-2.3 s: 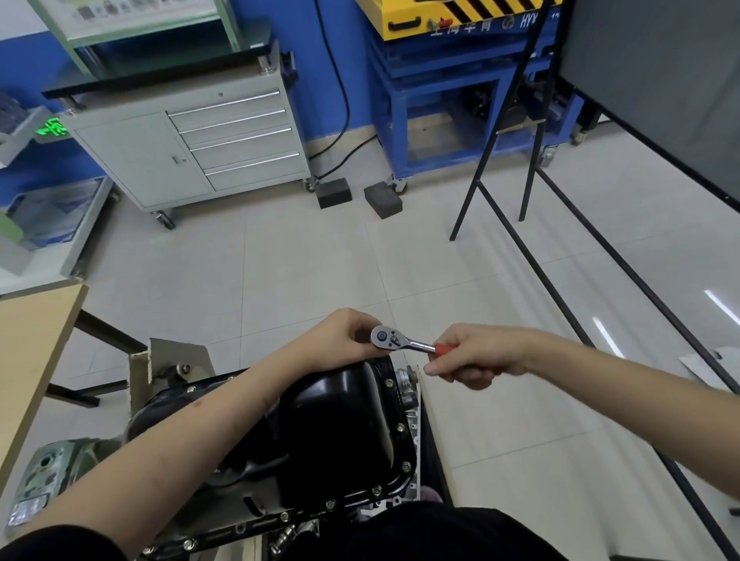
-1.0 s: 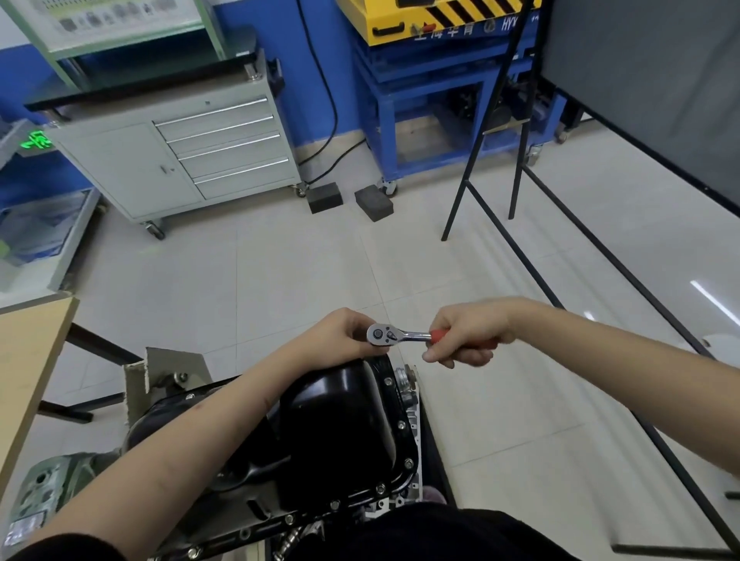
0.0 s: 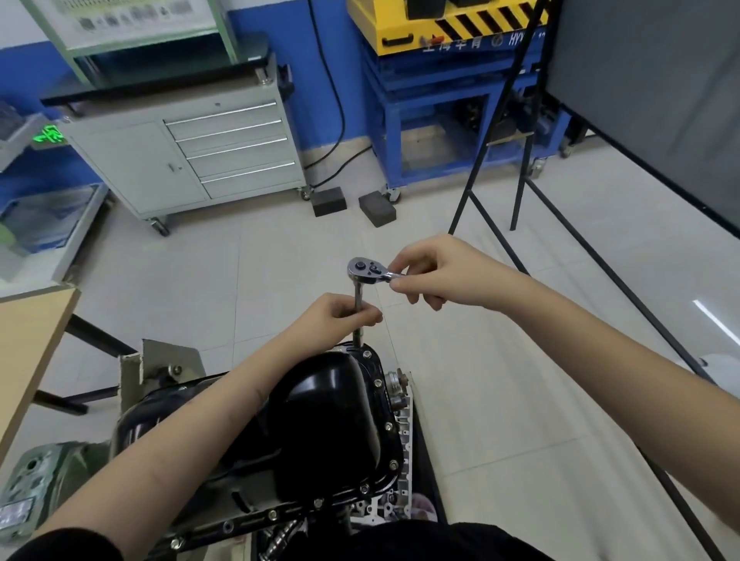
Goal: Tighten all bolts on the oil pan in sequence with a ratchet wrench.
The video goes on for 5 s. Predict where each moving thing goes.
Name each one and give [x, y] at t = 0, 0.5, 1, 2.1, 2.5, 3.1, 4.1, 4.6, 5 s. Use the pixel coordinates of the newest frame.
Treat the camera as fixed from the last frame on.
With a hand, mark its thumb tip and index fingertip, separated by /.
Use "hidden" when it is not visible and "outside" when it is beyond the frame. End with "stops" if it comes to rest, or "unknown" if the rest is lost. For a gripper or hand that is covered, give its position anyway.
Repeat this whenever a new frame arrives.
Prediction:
red-handled ratchet wrench with socket extension: [384, 276] [400, 319] [397, 340] [393, 337] [380, 344] [363, 340] [370, 352] stops
left hand: [376, 311]/[384, 319] [396, 351]/[380, 355] [392, 367]/[388, 363] [368, 352]/[356, 352] [384, 364]/[364, 360] [367, 367]/[351, 351] [367, 362]/[356, 370] [366, 364]/[356, 372] [366, 367]/[357, 381]
right hand: [388, 282]/[384, 283] [405, 324]/[407, 332] [401, 355]/[403, 360] [400, 343]/[427, 351] [394, 342]/[380, 341] [353, 364]/[362, 342] [374, 375]/[367, 348] [377, 366]/[370, 351] [375, 362]/[381, 348]

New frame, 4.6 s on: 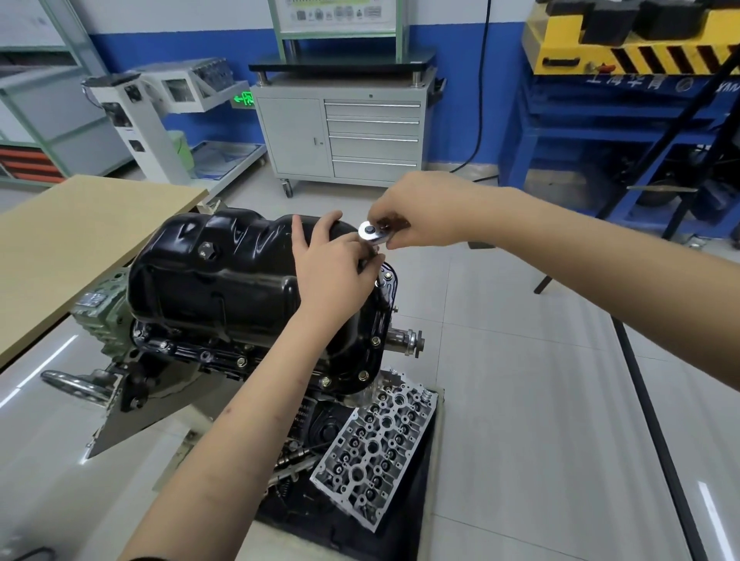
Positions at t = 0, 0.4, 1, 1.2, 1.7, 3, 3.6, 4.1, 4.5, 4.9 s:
red-handled ratchet wrench with socket extension: [380, 232] [379, 235] [393, 240] [390, 246] [381, 277] [367, 250] [372, 239] stops
left hand: [374, 250]/[363, 260] [373, 252]/[360, 267] [333, 289]/[342, 281] [341, 287]/[355, 284] [328, 259]/[339, 259] [366, 269]/[358, 255] [379, 259]/[366, 275] [375, 259]/[362, 276] [377, 257]/[365, 275] [371, 261]/[365, 272]
right hand: [379, 240]/[380, 229] [379, 237]/[392, 232] [364, 243]/[376, 228] [374, 244]/[382, 241] [369, 241]/[377, 244] [366, 259]/[360, 240] [381, 222]/[368, 222] [383, 241]/[386, 231] [388, 227]/[379, 226] [397, 215]/[377, 221]

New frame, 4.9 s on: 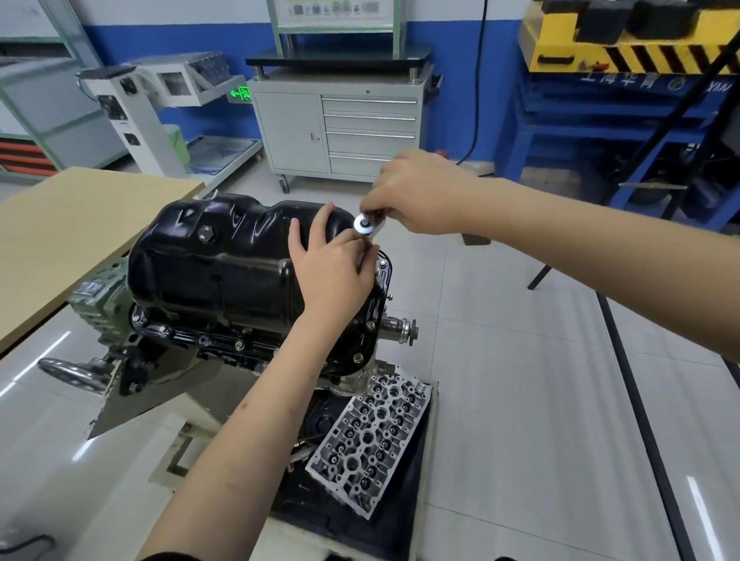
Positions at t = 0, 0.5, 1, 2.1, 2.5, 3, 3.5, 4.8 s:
red-handled ratchet wrench with socket extension: [371, 221] [390, 212] [387, 222] [417, 250] [402, 228] [422, 244] [414, 258] [393, 216]
left hand: [366, 245]/[360, 256] [388, 234]/[380, 236] [386, 239]/[373, 247] [385, 225]/[369, 238] [386, 227]/[368, 237] [385, 228]/[371, 239] [378, 232]/[367, 243] [385, 232]/[368, 245]
right hand: [391, 199]/[372, 205] [401, 197]/[377, 211] [390, 206]/[376, 211] [388, 240]/[402, 223] [389, 236]/[399, 222] [396, 236]/[417, 228] [389, 247]/[412, 239] [406, 213]/[413, 213]

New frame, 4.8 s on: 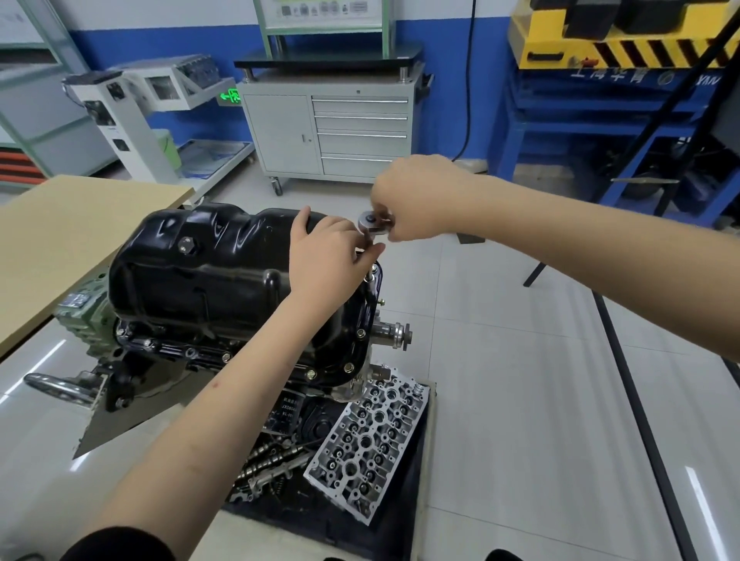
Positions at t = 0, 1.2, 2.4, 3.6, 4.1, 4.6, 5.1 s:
red-handled ratchet wrench with socket extension: [380, 222] [374, 223] [371, 225] [407, 258] [409, 252] [384, 232] [405, 272]
right hand: [393, 219]/[401, 219] [391, 208]/[378, 214] [388, 209]/[373, 211] [378, 254]/[393, 254] [380, 247]/[399, 244] [380, 247]/[401, 243] [356, 243]/[378, 258]

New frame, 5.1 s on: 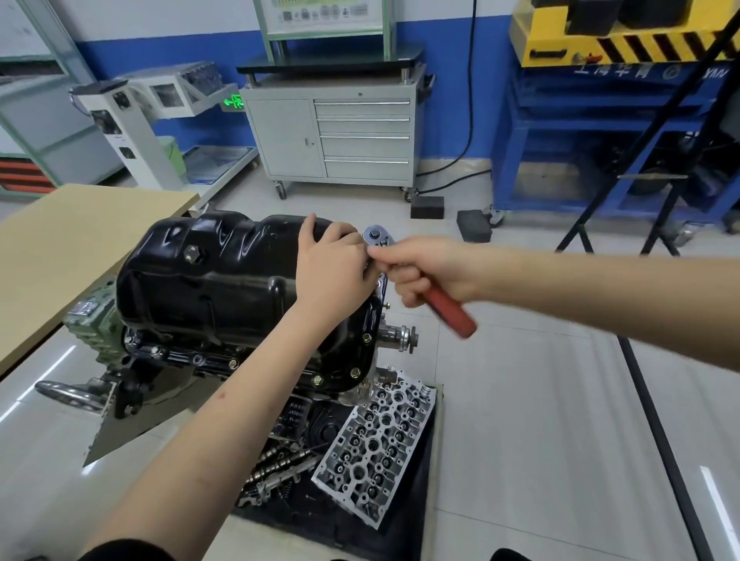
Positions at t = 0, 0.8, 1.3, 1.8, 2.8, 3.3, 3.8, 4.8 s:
red-handled ratchet wrench with socket extension: [410, 276] [391, 247] [414, 270] [396, 230] [416, 232] [451, 202] [414, 227] [376, 265]
left hand: [370, 254]/[361, 253] [377, 252]/[367, 249] [374, 253]/[366, 250] [371, 249]/[357, 254] [384, 236]/[361, 251] [387, 269]/[365, 267] [394, 288]/[370, 301] [368, 312]/[355, 308]
right hand: [361, 248]/[383, 263] [381, 252]/[395, 260] [383, 276]/[390, 280] [387, 242]/[400, 252] [388, 233]/[394, 238] [405, 173]/[410, 190] [387, 209]/[386, 223] [355, 263]/[355, 271]

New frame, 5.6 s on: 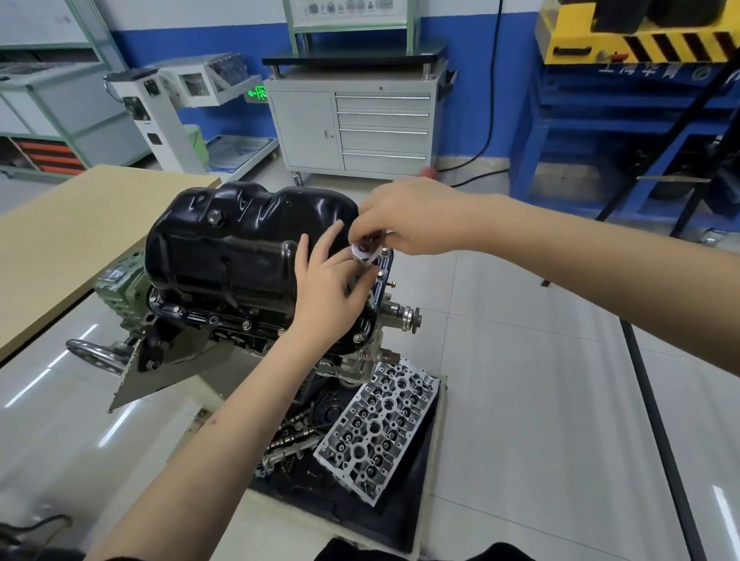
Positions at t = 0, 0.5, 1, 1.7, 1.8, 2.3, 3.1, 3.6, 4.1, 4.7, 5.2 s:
red-handled ratchet wrench with socket extension: [371, 244] [371, 243] [379, 243] [402, 273] [377, 242] [377, 243] [404, 268] [400, 265] [404, 264] [375, 237] [376, 236]
right hand: [375, 233]/[353, 237] [375, 241]/[366, 238] [384, 227]/[367, 233] [364, 263]/[386, 241] [376, 241]/[380, 231] [379, 237]/[379, 233] [368, 258]/[387, 237] [365, 256]/[381, 234] [368, 249]/[389, 230] [377, 240]/[376, 225] [380, 228]/[366, 224]

